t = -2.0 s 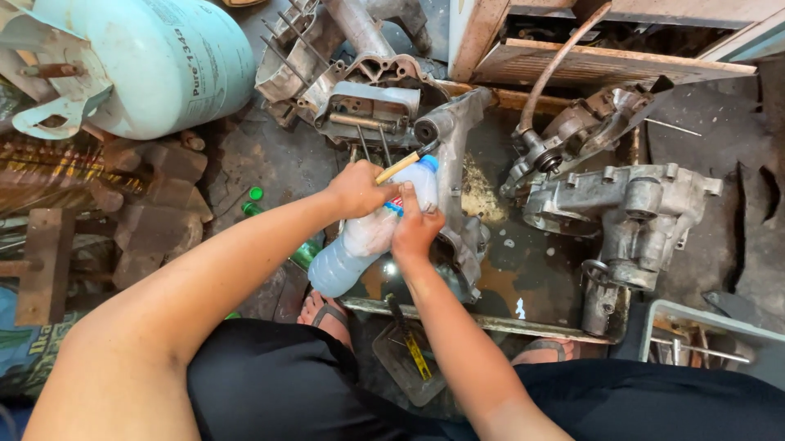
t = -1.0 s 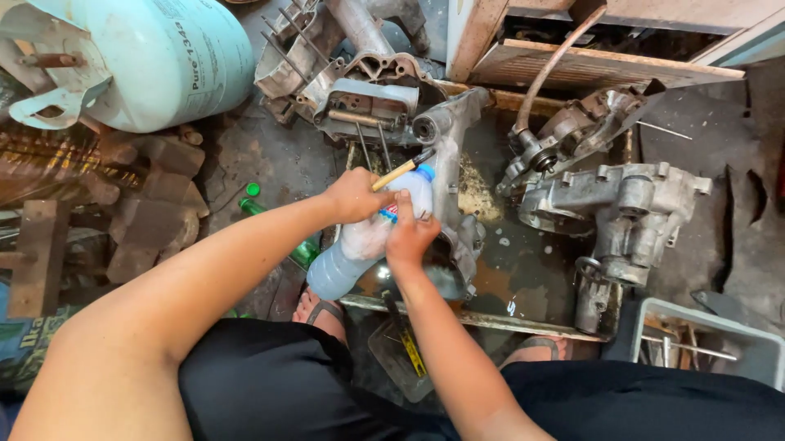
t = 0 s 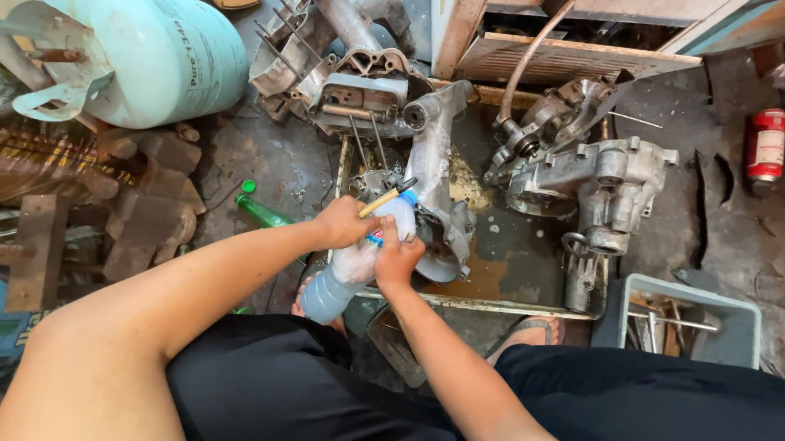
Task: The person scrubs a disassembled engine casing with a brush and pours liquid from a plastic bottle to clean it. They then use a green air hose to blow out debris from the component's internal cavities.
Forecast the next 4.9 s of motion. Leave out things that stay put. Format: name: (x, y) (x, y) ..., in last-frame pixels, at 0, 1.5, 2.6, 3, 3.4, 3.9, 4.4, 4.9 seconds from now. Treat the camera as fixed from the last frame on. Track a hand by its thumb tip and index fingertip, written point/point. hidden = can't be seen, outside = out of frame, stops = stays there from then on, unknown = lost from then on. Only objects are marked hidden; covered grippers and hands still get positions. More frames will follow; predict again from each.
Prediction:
clear plastic bottle with blue cap: (358, 257) (284, 149) stops
wooden-handled brush with black tip: (383, 200) (254, 127) (415, 139) (422, 168) (415, 169) (438, 173) (447, 183) (469, 158)
left hand: (381, 223)/(365, 229) (269, 137)/(255, 148) (394, 184)/(381, 138) (353, 212)/(342, 203) (354, 210)/(349, 204) (351, 206)/(346, 200) stops
right hand: (388, 217)/(383, 225) (272, 151)/(281, 158) (419, 125)/(420, 136) (415, 170)/(413, 172) (407, 167)/(407, 162) (422, 170)/(422, 176) (434, 184)/(435, 194) (464, 149)/(460, 160)

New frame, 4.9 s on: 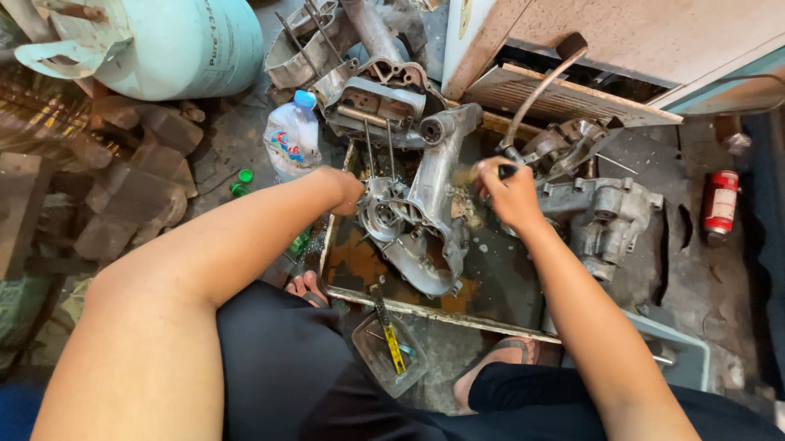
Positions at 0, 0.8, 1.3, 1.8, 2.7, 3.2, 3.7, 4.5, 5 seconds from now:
clear plastic bottle with blue cap: (292, 138) (292, 138) (292, 138) (292, 138) (292, 138) (292, 138) (292, 138) (299, 149) (330, 170)
wooden-handled brush with black tip: (486, 174) (458, 170) (427, 191) (445, 185) (207, 231) (241, 243) (290, 219) (300, 67) (340, 113)
air blow gun with green coiled hose: (242, 232) (242, 232) (242, 232) (242, 232) (242, 232) (268, 246) (313, 221) (396, 168) (403, 174)
left hand: (355, 206)/(350, 200) (361, 209)/(354, 202) (358, 207)/(352, 199) (352, 213)/(348, 205) (222, 242)/(219, 241) (232, 267)/(231, 256) (280, 246)/(282, 226) (323, 119)/(293, 96) (356, 165)/(324, 135)
right hand: (482, 165)/(476, 175) (450, 164)/(446, 165) (421, 190)/(421, 194) (432, 178)/(432, 181) (264, 262)/(268, 258) (286, 281)/(288, 288) (303, 218)/(310, 223) (391, 160)/(370, 165) (390, 160)/(371, 178)

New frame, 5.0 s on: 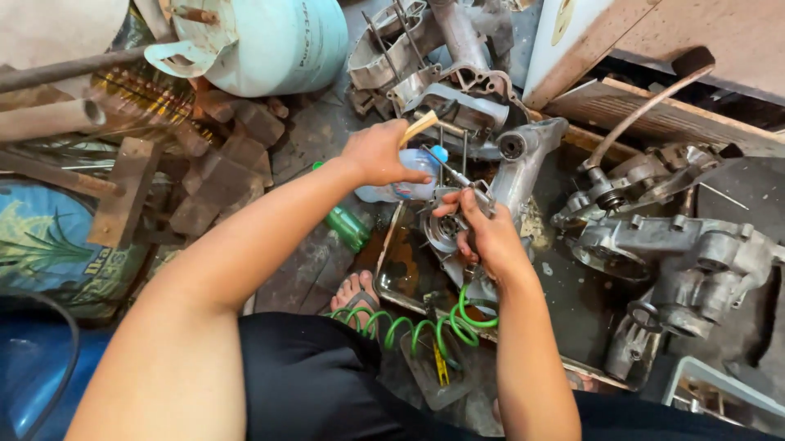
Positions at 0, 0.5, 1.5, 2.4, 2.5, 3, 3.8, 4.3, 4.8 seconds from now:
clear plastic bottle with blue cap: (399, 179) (441, 167) (394, 201) (395, 207) (395, 207) (395, 204) (397, 202) (402, 198) (401, 194)
wooden-handled brush with black tip: (418, 126) (488, 109) (426, 180) (440, 195) (440, 196) (442, 191) (444, 190) (444, 181) (443, 176)
air blow gun with green coiled hose: (480, 200) (539, 202) (496, 218) (498, 231) (498, 232) (498, 228) (501, 226) (503, 222) (502, 217)
left hand: (429, 180)/(400, 146) (483, 151)/(469, 125) (436, 220)/(409, 197) (435, 235)/(417, 209) (435, 236)/(417, 209) (436, 230)/(418, 205) (438, 228)/(418, 203) (437, 221)/(419, 195) (437, 213)/(419, 189)
right hand: (469, 185)/(445, 199) (534, 188)/(504, 199) (477, 213)/(475, 247) (476, 222)/(480, 261) (476, 223)/(481, 262) (477, 219)/(479, 256) (481, 220)/(482, 254) (480, 214)/(484, 250) (480, 208)/(482, 244)

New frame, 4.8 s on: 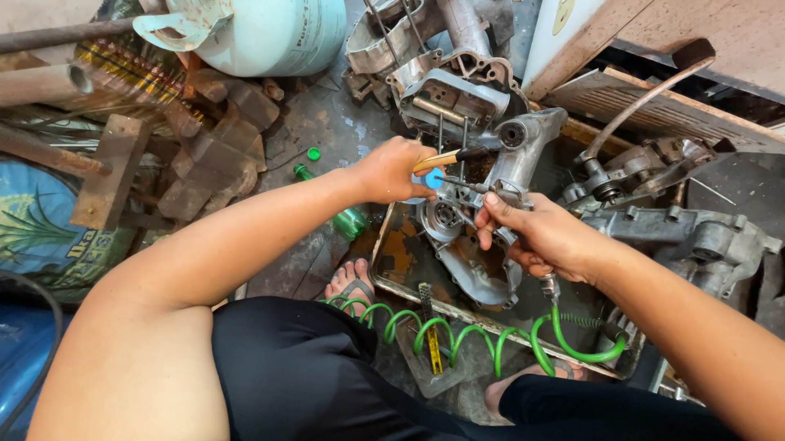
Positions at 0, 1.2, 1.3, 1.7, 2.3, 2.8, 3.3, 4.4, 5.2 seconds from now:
clear plastic bottle with blue cap: (397, 179) (397, 172) (397, 172) (395, 171) (363, 137) (355, 144) (363, 148) (360, 141) (360, 141)
wooden-handled brush with black tip: (442, 159) (439, 149) (439, 149) (435, 142) (355, 58) (342, 67) (340, 52) (529, 161) (518, 183)
air blow gun with green coiled hose: (505, 196) (495, 183) (493, 185) (486, 183) (341, 198) (296, 212) stops
left hand: (434, 198)/(416, 172) (436, 189)/(416, 163) (436, 189)/(416, 163) (434, 183)/(413, 157) (380, 107)/(346, 86) (369, 120)/(329, 97) (370, 97)/(344, 89) (452, 223)/(446, 191) (383, 244)/(376, 235)
right hand: (481, 189)/(482, 226) (482, 183)/(480, 219) (481, 182)/(479, 219) (477, 178)/(474, 215) (336, 210)/(357, 197) (310, 233)/(310, 229) (431, 215)/(426, 210) (531, 157)/(527, 159) (520, 176)/(519, 181)

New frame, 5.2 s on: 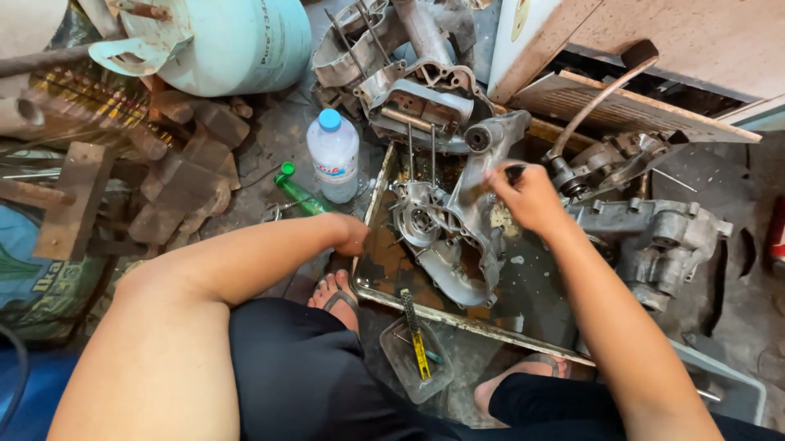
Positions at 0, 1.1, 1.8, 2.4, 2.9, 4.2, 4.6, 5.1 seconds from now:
wooden-handled brush with black tip: (488, 185) (495, 185) (531, 225) (444, 247) (448, 241) (530, 230) (497, 263) (503, 274)
left hand: (365, 253)/(358, 244) (369, 246)/(363, 240) (404, 204)/(402, 198) (382, 234)/(384, 229) (400, 190)/(398, 187) (402, 199)/(401, 189) (418, 201)/(437, 187) (425, 197)/(433, 189)
right hand: (489, 178)/(489, 183) (503, 170)/(500, 174) (557, 222)/(542, 221) (434, 255)/(438, 239) (439, 235)/(435, 237) (555, 223)/(537, 227) (471, 269)/(499, 254) (500, 289)/(509, 266)

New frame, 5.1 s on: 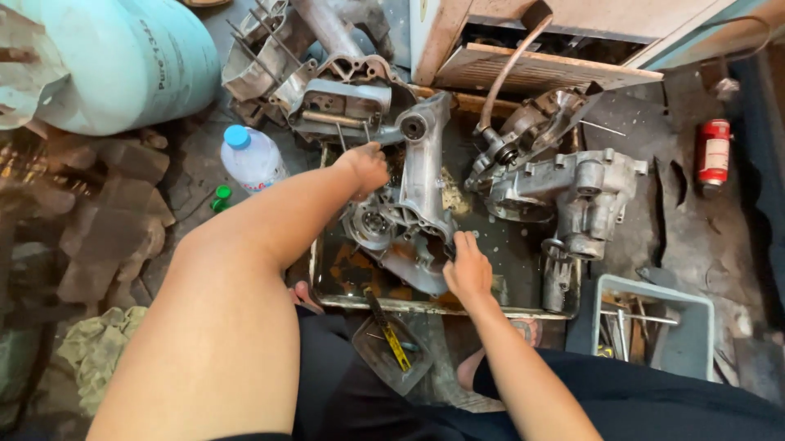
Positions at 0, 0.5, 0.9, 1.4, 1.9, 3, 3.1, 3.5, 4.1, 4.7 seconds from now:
wooden-handled brush with black tip: (451, 250) (502, 252) (484, 212) (483, 231) (527, 226) (481, 240) (475, 245) (472, 247) (479, 225) (467, 241)
aluminium engine casing half with bearing and studs: (405, 214) (433, 253) (425, 259) (413, 268) (441, 224) (434, 236) (432, 239) (434, 234) (435, 222) (429, 236)
left hand: (364, 190)/(371, 180) (398, 220)/(395, 204) (373, 263)/(363, 246) (359, 276)/(349, 263) (422, 211)/(393, 194) (392, 221)/(384, 209) (391, 228)/(382, 216) (394, 225)/(384, 212) (400, 206)/(393, 191) (361, 234)/(385, 203)
right hand: (451, 265)/(456, 240) (505, 270)/(490, 248) (495, 225)/(486, 223) (482, 234)/(483, 232) (518, 221)/(514, 235) (471, 240)/(469, 240) (468, 249)/(467, 249) (467, 254)/(467, 254) (466, 225)/(476, 229) (452, 267)/(461, 247)

